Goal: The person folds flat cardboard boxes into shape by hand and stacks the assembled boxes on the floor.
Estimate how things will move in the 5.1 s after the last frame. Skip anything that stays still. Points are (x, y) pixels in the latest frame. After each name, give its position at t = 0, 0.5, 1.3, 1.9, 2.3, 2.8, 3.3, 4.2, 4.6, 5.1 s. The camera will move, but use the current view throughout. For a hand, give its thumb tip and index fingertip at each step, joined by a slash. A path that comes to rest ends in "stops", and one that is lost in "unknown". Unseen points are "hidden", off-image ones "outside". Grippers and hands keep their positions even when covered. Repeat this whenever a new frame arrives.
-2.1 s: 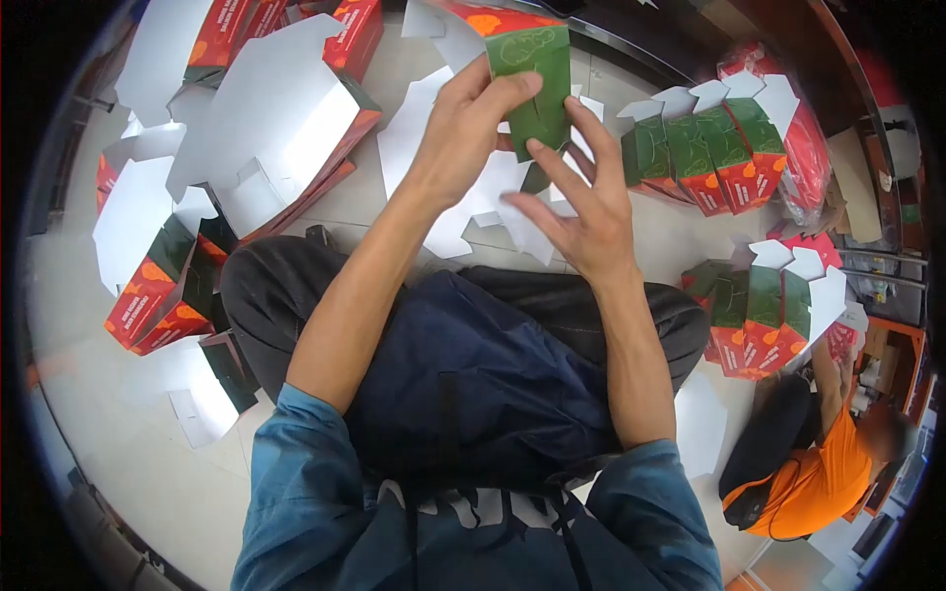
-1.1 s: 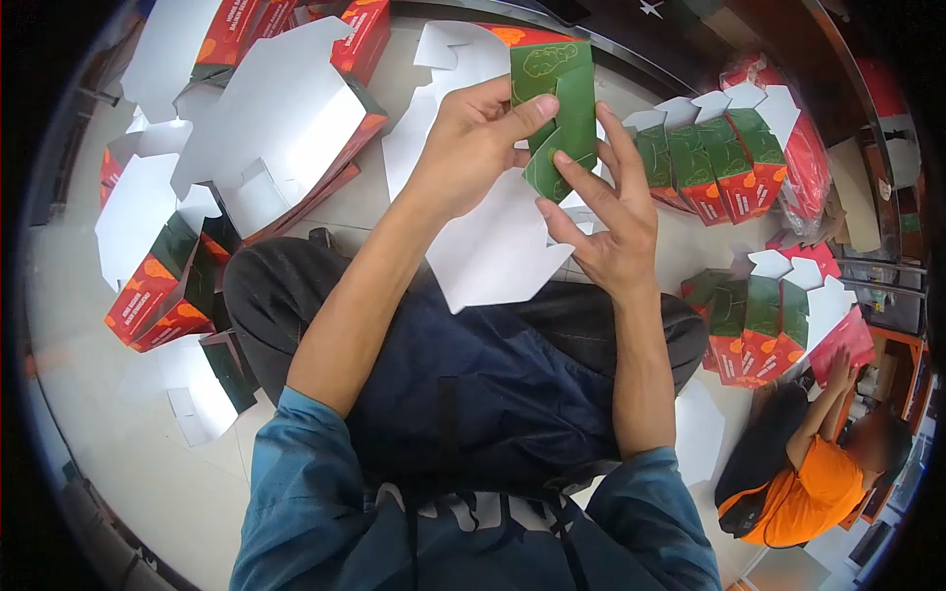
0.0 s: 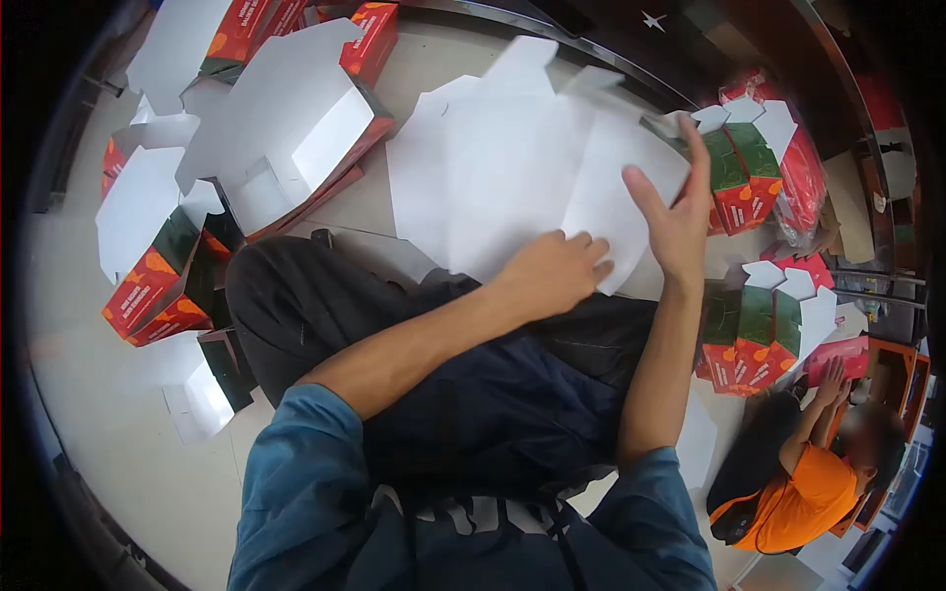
red and green cardboard box: (554, 170) (514, 177) (493, 134) (494, 120) (530, 137) (570, 161) (533, 187) (683, 444) (705, 442) (705, 442)
red and green cardboard box: (418, 163) (418, 163) (418, 163) (418, 163) (418, 163) (418, 163) (418, 163) (504, 176) (498, 169) (494, 169)
left hand: (583, 277)/(605, 263) (548, 128)/(551, 111) (552, 138)/(555, 123) (550, 130)/(558, 120) (540, 158)/(540, 114) (526, 157)/(546, 111) (539, 162)/(562, 125) (533, 232)/(533, 219) (527, 226)/(526, 219) (522, 235)/(525, 222)
right hand: (631, 171)/(668, 123) (632, 181)/(635, 152) (567, 195)/(568, 150) (546, 192)/(568, 139) (599, 173)/(607, 148) (576, 172)/(591, 161) (553, 221)/(555, 185) (665, 487)/(676, 477) (715, 389)/(729, 372) (574, 235)/(586, 223)

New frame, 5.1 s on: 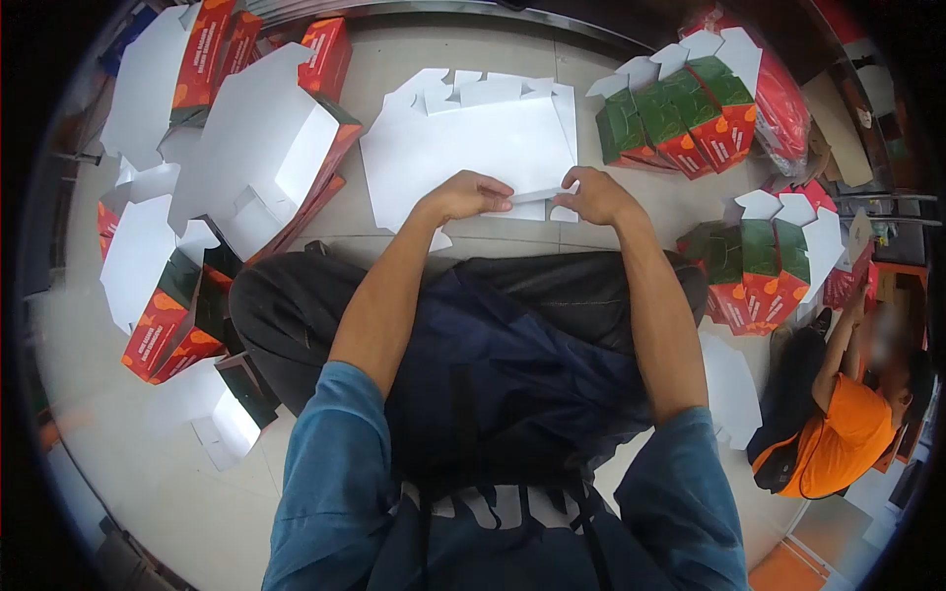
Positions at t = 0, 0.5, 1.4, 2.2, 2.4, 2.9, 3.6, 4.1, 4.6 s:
red and green cardboard box: (466, 151) (468, 150) (447, 155) (471, 128) (462, 126) (453, 128) (456, 133) (356, 117) (391, 63)
left hand: (506, 208)/(508, 196) (510, 216)/(510, 195) (505, 196)/(512, 181) (489, 128)/(487, 130) (494, 153)/(488, 150) (495, 157)/(496, 151) (527, 159)/(521, 139) (464, 93)/(462, 71) (464, 94)/(477, 98)
right hand: (557, 199)/(568, 186) (558, 204)/(568, 193) (551, 183)/(558, 159) (559, 98)/(564, 79) (540, 129)/(545, 122) (533, 134)/(539, 126) (573, 95)/(553, 79) (514, 166)/(473, 127) (470, 168)/(481, 100)

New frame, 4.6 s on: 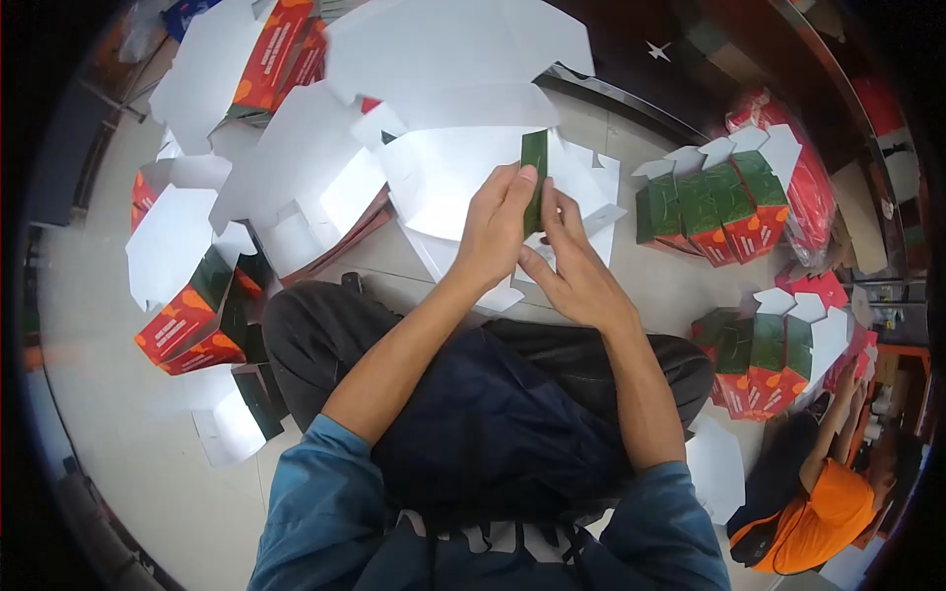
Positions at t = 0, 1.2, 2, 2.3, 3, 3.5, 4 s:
red and green cardboard box: (473, 133) (543, 187) (545, 207) (557, 190) (545, 221) (525, 236) (555, 199)
left hand: (531, 174)/(541, 178) (517, 224)/(560, 176) (528, 196)/(543, 172) (528, 193)/(548, 188) (519, 146)/(545, 138) (527, 155)/(548, 149) (552, 184)/(563, 196)
right hand: (525, 247)/(545, 182) (554, 245)/(558, 222) (544, 248)/(545, 237) (602, 236)/(590, 206) (555, 242)/(582, 200) (552, 271)/(555, 225) (568, 228)/(588, 198)

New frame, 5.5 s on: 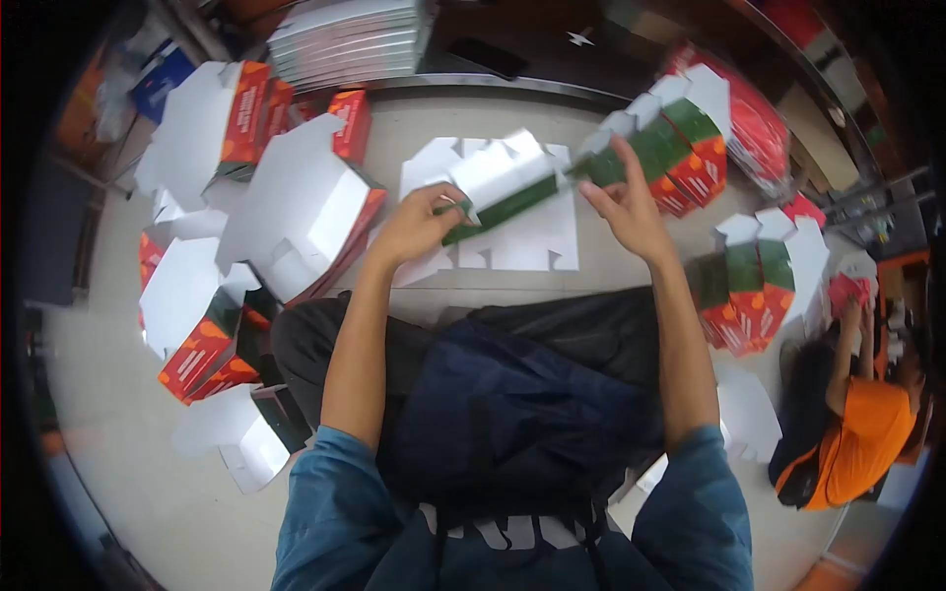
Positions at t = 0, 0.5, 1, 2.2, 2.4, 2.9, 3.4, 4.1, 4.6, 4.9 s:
red and green cardboard box: (488, 199) (465, 227) (458, 232) (462, 208) (466, 214) (477, 205) (456, 196) (466, 196) (463, 167) (441, 169)
left hand: (460, 213)/(466, 205) (507, 230)/(506, 231) (506, 234)/(510, 230) (439, 148)/(436, 137) (444, 153)/(444, 144) (478, 171)/(476, 163) (525, 209)/(528, 185) (481, 158)/(489, 151) (488, 165)/(498, 161) (475, 160)/(490, 156)
right hand: (587, 188)/(605, 154) (557, 191)/(555, 182) (521, 222)/(516, 213) (473, 243)/(464, 211) (484, 227)/(476, 192) (495, 202)/(495, 176) (552, 173)/(557, 125) (539, 186)/(522, 155) (510, 194)/(505, 155) (495, 204)/(488, 170)

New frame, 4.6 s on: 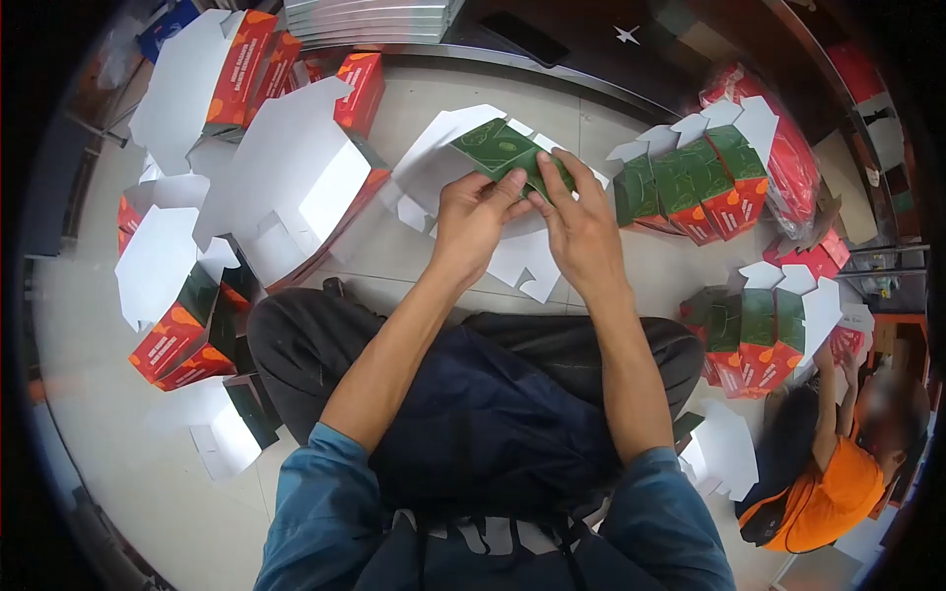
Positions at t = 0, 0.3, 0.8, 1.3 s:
red and green cardboard box: (485, 165) (459, 165) (446, 167) (464, 150)
left hand: (516, 169)/(528, 164) (502, 160)/(519, 158) (502, 163)/(517, 161) (528, 187)/(539, 164)
right hand: (535, 204)/(538, 160) (517, 217)/(516, 176) (513, 219)/(511, 180) (511, 214)/(563, 144)

